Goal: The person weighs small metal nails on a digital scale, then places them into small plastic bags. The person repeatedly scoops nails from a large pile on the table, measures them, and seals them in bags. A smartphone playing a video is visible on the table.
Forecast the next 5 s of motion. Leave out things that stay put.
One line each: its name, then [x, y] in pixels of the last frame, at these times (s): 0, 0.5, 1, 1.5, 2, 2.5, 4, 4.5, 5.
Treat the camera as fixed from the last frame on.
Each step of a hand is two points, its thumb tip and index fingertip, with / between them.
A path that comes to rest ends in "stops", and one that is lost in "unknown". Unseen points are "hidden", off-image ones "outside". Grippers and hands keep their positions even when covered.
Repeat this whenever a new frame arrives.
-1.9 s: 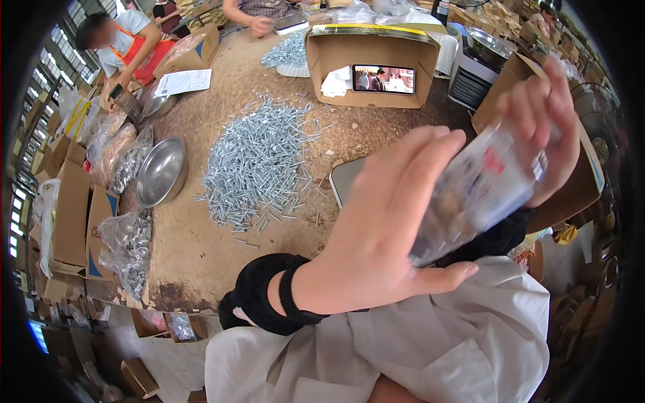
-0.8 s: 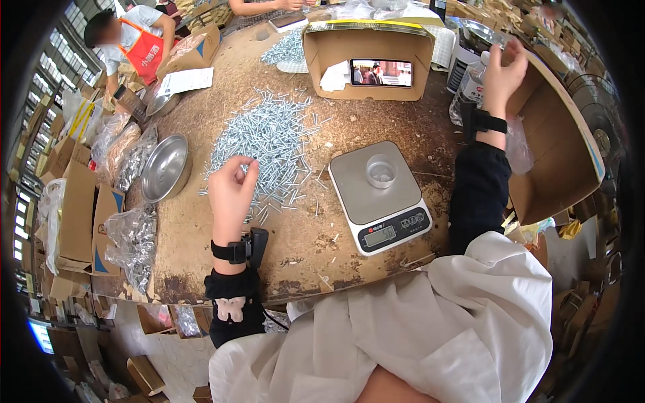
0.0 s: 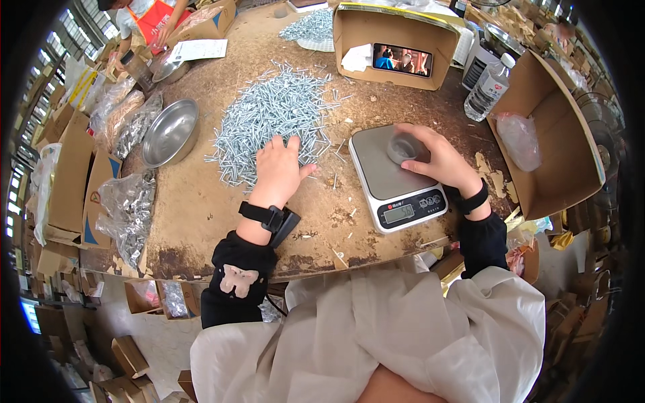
digital scale: [397, 176] [397, 176] [397, 176] [397, 176] [397, 176] [397, 176] [423, 148] [417, 145] [417, 145]
small clear plastic cup: [403, 149] [405, 156] [380, 167] [321, 163] [442, 145] [409, 151] [430, 117] stops
handful of silver nails: hidden [295, 152] [300, 140] [323, 160] [444, 147] [409, 152] [430, 118] stops
left hand: [310, 167]/[294, 142] [299, 167]/[297, 158] [307, 144]/[306, 131] [329, 157]/[325, 144] [289, 128]/[291, 123] [272, 141]/[271, 133] [371, 221]/[365, 171] [332, 181]/[317, 139] [304, 155]/[297, 134]
right hand: [406, 167]/[398, 126] [406, 185]/[401, 138] [388, 195]/[377, 140] [311, 176]/[323, 142] [435, 160]/[440, 127] [403, 174]/[400, 122] [465, 170]/[475, 133] [456, 203]/[473, 152] [465, 195]/[465, 162]

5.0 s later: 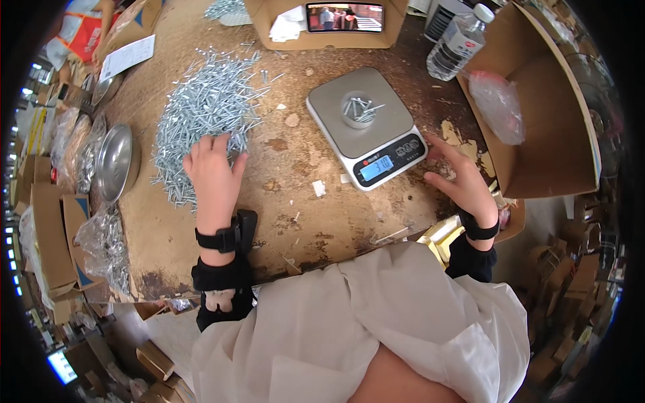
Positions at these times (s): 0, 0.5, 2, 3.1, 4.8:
small clear plastic cup: [359, 111] [359, 111] [360, 113] [362, 109] [368, 212]
handful of silver nails: [360, 110] [360, 110] [361, 113] [362, 109] [368, 213]
left hand: [243, 155]/[230, 134] [236, 138]/[234, 135] [238, 132]/[232, 131] [296, 152]/[290, 142] [356, 216]/[362, 200]
right hand: [429, 177]/[429, 138] [424, 172]/[423, 137] [360, 136]/[341, 88] [365, 132]/[351, 66] [358, 236]/[344, 184]

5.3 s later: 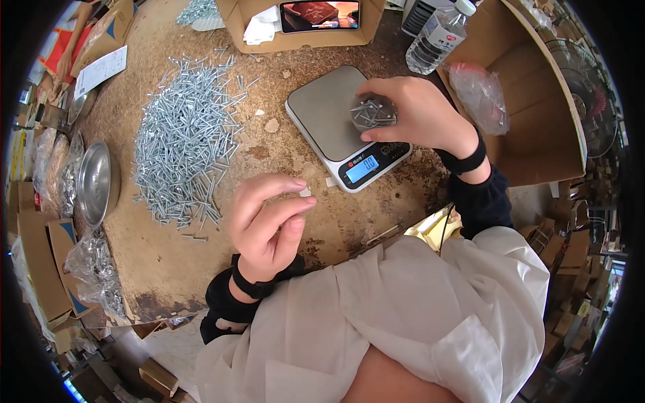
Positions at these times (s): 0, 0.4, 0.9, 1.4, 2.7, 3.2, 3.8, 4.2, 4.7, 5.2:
digital scale: [346, 128] [346, 128] [346, 128] [346, 128] [185, 131] [198, 139] stops
small clear plastic cup: [373, 114] [351, 112] [347, 112] [347, 112] [345, 149] [361, 144] [365, 151] [361, 101] [351, 105] [351, 105]
handful of silver nails: [372, 114] [351, 112] [348, 111] [348, 111] [345, 150] [362, 145] [344, 163] [349, 163] stops
left hand: [305, 212]/[306, 199] [306, 210]/[310, 200] [302, 210]/[303, 200] [302, 171]/[302, 169] [151, 121]/[149, 131] [240, 151]/[225, 121] [345, 196]/[324, 133] [343, 193]/[324, 130] [341, 198]/[331, 129] [336, 192]/[303, 114]
right hand: [368, 132]/[365, 97] [352, 130]/[342, 88] [432, 127]/[434, 92] [376, 147]/[366, 83] [347, 174]/[338, 102] [363, 165]/[347, 100] [363, 164]/[330, 116] [370, 119]/[351, 81] [360, 148]/[348, 134] [366, 150]/[364, 143]

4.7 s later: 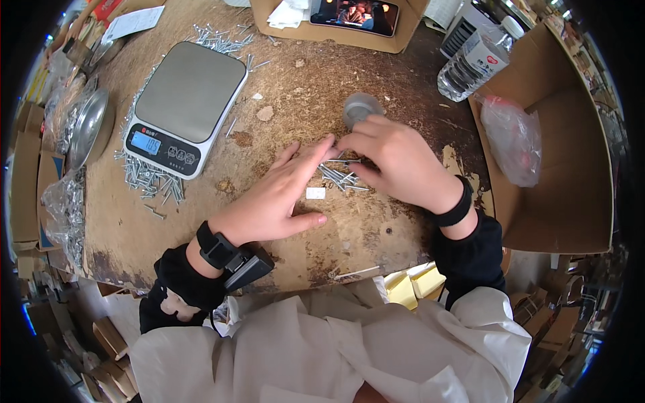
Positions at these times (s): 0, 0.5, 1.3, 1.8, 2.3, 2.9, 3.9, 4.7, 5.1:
left hand: [322, 217]/[328, 130] [317, 207]/[299, 105] [325, 209]/[313, 115] [328, 220]/[329, 126] unknown
right hand: [359, 164]/[348, 143] [366, 168]/[366, 159] [374, 150]/[359, 136] [368, 169]/[370, 162] [375, 173]/[376, 163] [381, 123]/[373, 99] [360, 169]/[361, 161] [380, 105]/[383, 98] [368, 172]/[382, 152]

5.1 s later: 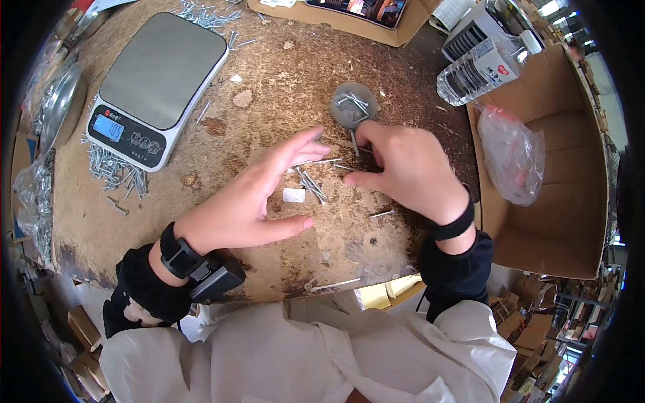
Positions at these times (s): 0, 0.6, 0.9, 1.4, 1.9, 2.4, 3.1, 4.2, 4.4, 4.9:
small clear plastic cup: [354, 105] [354, 105] [354, 105] [354, 105] [354, 105] [354, 105] [354, 105] [355, 96] [355, 95] [332, 101]
handful of silver nails: [354, 104] [354, 104] [354, 104] [354, 104] [354, 104] [354, 104] [354, 104] [354, 96] [354, 95] [330, 103]
right hand: [355, 173]/[372, 152] [347, 163]/[350, 152] [342, 166]/[338, 154] [352, 170]/[356, 164] [380, 151]/[386, 130] [375, 203]/[380, 193] [327, 196]/[332, 186] [356, 141]/[358, 127] [354, 129]/[357, 124] [342, 139]/[345, 136]

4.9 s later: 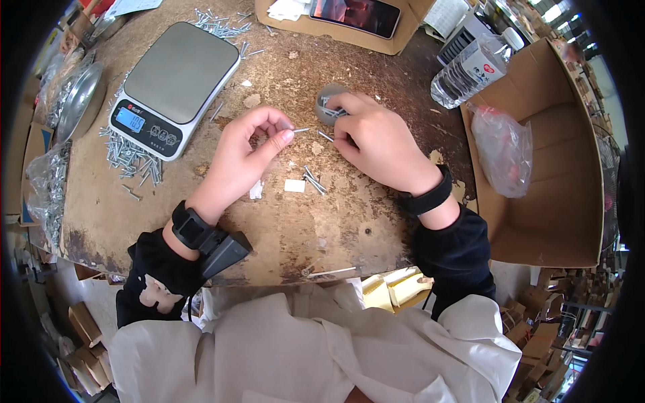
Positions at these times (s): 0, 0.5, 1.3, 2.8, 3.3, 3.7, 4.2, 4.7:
digital scale: [175, 90] [175, 90] [175, 90] [175, 90] [175, 90] [181, 87] [174, 84] [279, 82]
small clear plastic cup: [332, 104] [319, 126] [317, 126] [317, 126] [319, 125] [320, 133] [310, 138] [405, 59]
handful of silver nails: [331, 106] [326, 113] [317, 127] [317, 127] [319, 125] [318, 134] [311, 138] [408, 59]
left hand: [292, 137]/[289, 133] [305, 131]/[303, 124] [297, 136]/[284, 125] [299, 150]/[292, 146] [264, 84]/[267, 76] [153, 84]/[136, 79] [157, 75]/[145, 72] [246, 57]/[225, 79]
right hand: [341, 139]/[343, 136] [326, 173]/[328, 167] [330, 171]/[348, 163] [337, 120]/[337, 112] [342, 150]/[330, 98] [338, 160]/[327, 132] [332, 152]/[334, 145] [421, 89]/[433, 80]

